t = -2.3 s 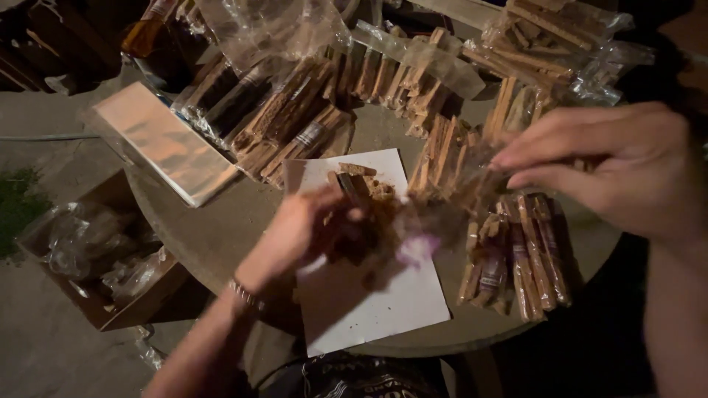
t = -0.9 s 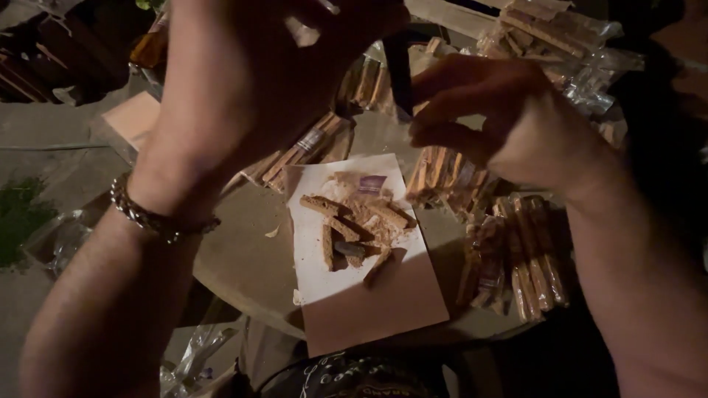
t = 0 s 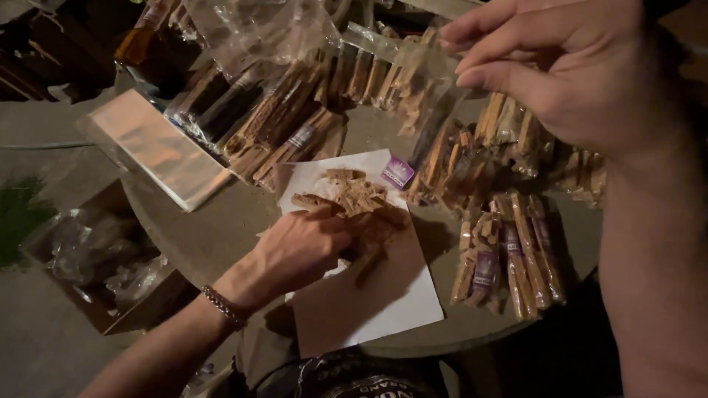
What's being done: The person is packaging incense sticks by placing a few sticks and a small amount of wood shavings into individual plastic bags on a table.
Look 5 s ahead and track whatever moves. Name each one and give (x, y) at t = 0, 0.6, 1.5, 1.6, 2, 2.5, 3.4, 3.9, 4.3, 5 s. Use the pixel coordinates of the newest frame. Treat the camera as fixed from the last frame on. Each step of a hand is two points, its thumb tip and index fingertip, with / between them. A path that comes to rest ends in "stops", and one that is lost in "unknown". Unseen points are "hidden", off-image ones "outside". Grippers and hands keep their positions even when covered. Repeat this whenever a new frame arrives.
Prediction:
clear plastic bag with purple label: (426, 122) (386, 138) (416, 147) (423, 137) (439, 135) (447, 139) (444, 139) (438, 146) (432, 132) (438, 144)
long dark incense stick: (429, 130) (384, 163) (407, 179) (418, 172) hidden hidden hidden hidden (428, 156) (422, 171)
short dark incense stick: (350, 250) (403, 55) (430, 124) (446, 125) hidden hidden hidden hidden hidden (474, 119)
tan incense stick: (388, 216) (388, 216) (388, 216) (388, 216) (388, 216) (389, 205) hidden hidden (489, 47) (502, 47)
left hand: (331, 236)/(339, 249) (394, 36)/(392, 41) (417, 166)/(420, 146) (426, 152)/(426, 150) (299, 182)/(332, 184) (367, 194)/(384, 193) (508, 25)/(499, 28) unknown
right hand: (456, 69)/(463, 73) (417, 132)/(414, 119) (430, 93)/(442, 93) (443, 84)/(454, 92) (470, 87)/(482, 95) (473, 106)/(485, 103) (479, 126)/(482, 110) (478, 99)/(470, 101) (451, 91)/(460, 88) (473, 86)/(480, 83)

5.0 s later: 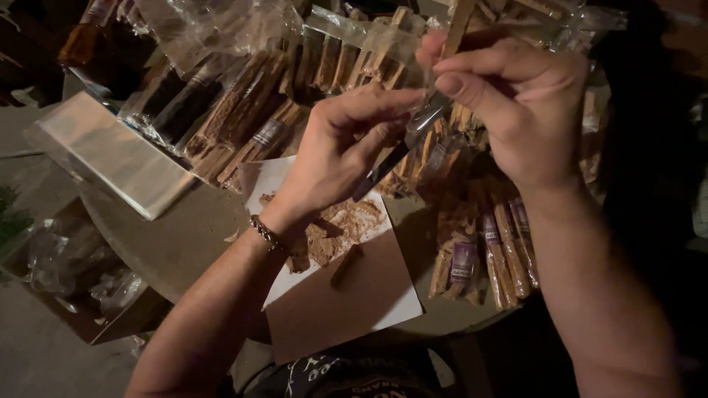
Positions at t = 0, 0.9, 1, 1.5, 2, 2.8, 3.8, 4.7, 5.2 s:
clear plastic bag with purple label: (403, 138) (367, 159) (366, 161) (363, 166) (364, 164) (367, 175) (356, 187) (370, 169) (364, 171)
long dark incense stick: (385, 169) (368, 181) (364, 189) (373, 195) (379, 189) hidden hidden hidden hidden
short dark incense stick: (429, 113) (386, 149) (386, 150) hidden hidden hidden hidden hidden hidden
tan incense stick: (458, 28) (374, 84) (369, 81) (349, 104) (338, 145) hidden hidden hidden hidden
left hand: (394, 125)/(418, 97) (377, 126)/(370, 44) (362, 116)/(366, 46) (365, 93)/(361, 80) (355, 119)/(364, 96) (373, 132)/(380, 67) (373, 117)/(374, 94) (390, 64)/(402, 81) (399, 51)/(412, 31)
right hand: (434, 72)/(440, 69) (381, 126)/(380, 119) (381, 124)/(380, 121) (393, 122)/(383, 128) (379, 118)/(376, 118) (372, 154)/(360, 141) (372, 141)/(352, 130) (387, 121)/(362, 123) (390, 127)/(364, 122)

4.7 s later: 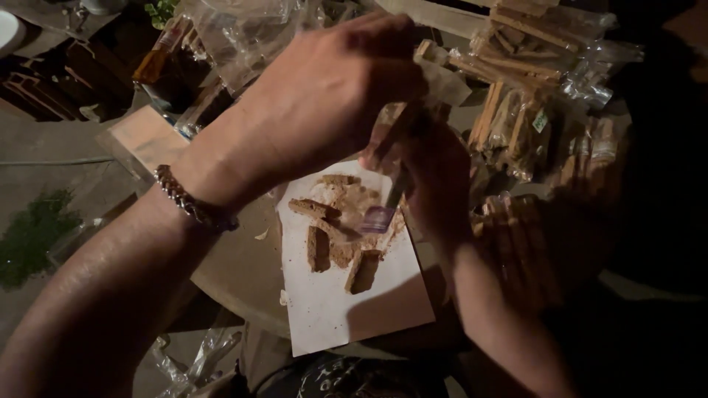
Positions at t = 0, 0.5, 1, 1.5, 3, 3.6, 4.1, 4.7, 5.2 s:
clear plastic bag with purple label: (389, 171) (384, 172) (383, 178) (391, 179) (401, 178) (409, 181) (405, 181) (395, 182) (393, 189)
thick tan incense stick: (316, 249) (316, 249) (316, 249) (316, 249) (316, 249) (316, 249) (306, 196) (411, 110) hidden
left hand: (409, 80)/(418, 93) (416, 69)/(426, 54) (417, 91)/(430, 65) (421, 84)/(433, 44) (419, 114)/(432, 110) (329, 177)/(324, 176) (305, 201)/(312, 180) (403, 108)/(410, 85) (408, 140)/(410, 132)
right hand: (405, 130)/(384, 132) (408, 134)/(386, 131) (377, 167)/(378, 161) (408, 161)/(390, 156) (408, 174)/(398, 170) (422, 170)/(421, 167) (413, 170)/(410, 174) (399, 171)/(384, 169) (404, 169)/(396, 173)

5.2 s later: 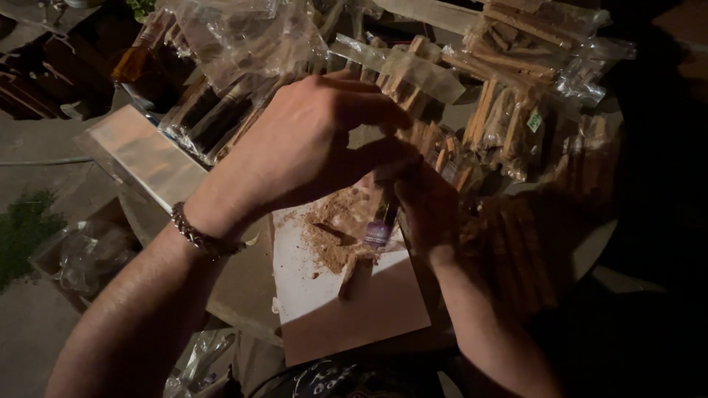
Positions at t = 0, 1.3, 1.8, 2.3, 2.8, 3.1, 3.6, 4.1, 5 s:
clear plastic bag with purple label: (387, 193) (404, 182) (408, 178) (385, 199) (388, 197) (389, 196) (384, 198) (385, 199) (402, 184)
slim tan incense stick: (325, 234) (325, 234) (334, 234) (354, 145) (401, 132) (385, 60) (410, 106) (391, 144) hidden
left hand: (403, 147)/(405, 139) (366, 147)/(365, 133) (312, 239)/(332, 242) (354, 145)/(357, 109) (402, 128)/(409, 109) (381, 47)/(379, 35) (408, 96)/(411, 76) (395, 122)/(401, 121) (392, 217)/(381, 213)
right hand: (398, 173)/(390, 177) (426, 178)/(436, 159) (414, 163)/(419, 184) (400, 171)/(388, 170) (403, 184)/(386, 172) (408, 185)/(390, 174) (394, 179)/(378, 174) (397, 181)/(386, 167) (410, 163)/(410, 176)

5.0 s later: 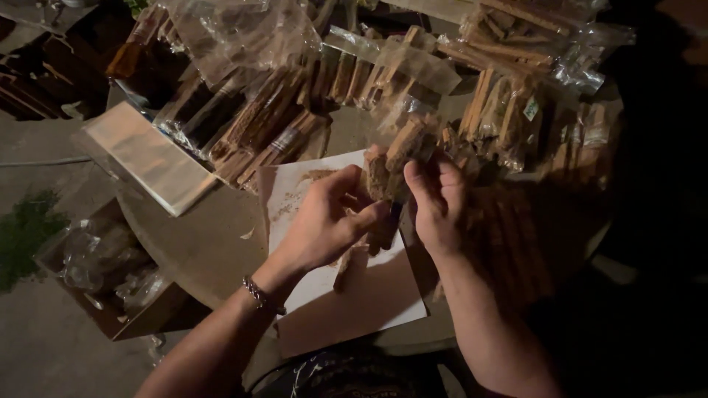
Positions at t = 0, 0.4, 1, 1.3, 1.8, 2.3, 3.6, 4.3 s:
clear plastic bag with purple label: (396, 177) (396, 176) (403, 180) (407, 181) (389, 197) (391, 202) (392, 202) (399, 202)
broad tan incense stick: (347, 269) (347, 269) (347, 269) (346, 271) (372, 131) (404, 152) hidden hidden
left hand: (386, 210)/(375, 207) (380, 203)/(375, 195) (380, 243)/(367, 219) (366, 269)/(351, 250) (358, 124)/(353, 89) (427, 95)/(443, 75) (414, 134)/(427, 128) (409, 150)/(411, 158)
right hand: (403, 156)/(403, 169) (389, 156)/(394, 176) (408, 160)/(406, 166) (417, 170)/(413, 168) (420, 166)/(398, 159) (418, 173)/(395, 162) (411, 169)/(400, 174) (432, 194)/(412, 157)

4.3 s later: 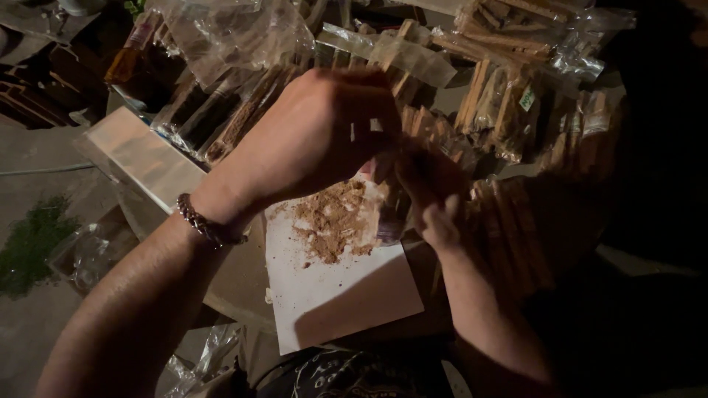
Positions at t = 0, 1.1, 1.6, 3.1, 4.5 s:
clear plastic bag with purple label: (385, 193) (380, 191) (389, 181) (377, 192) (381, 179)
left hand: (391, 140)/(392, 147) (400, 103)/(423, 96) (324, 172)/(329, 163) (396, 116)/(393, 115) (370, 138)/(361, 124)
right hand: (417, 183)/(397, 147) (375, 165)/(377, 168) (370, 165)/(372, 147) (370, 166)/(367, 159) (400, 179)/(407, 151)

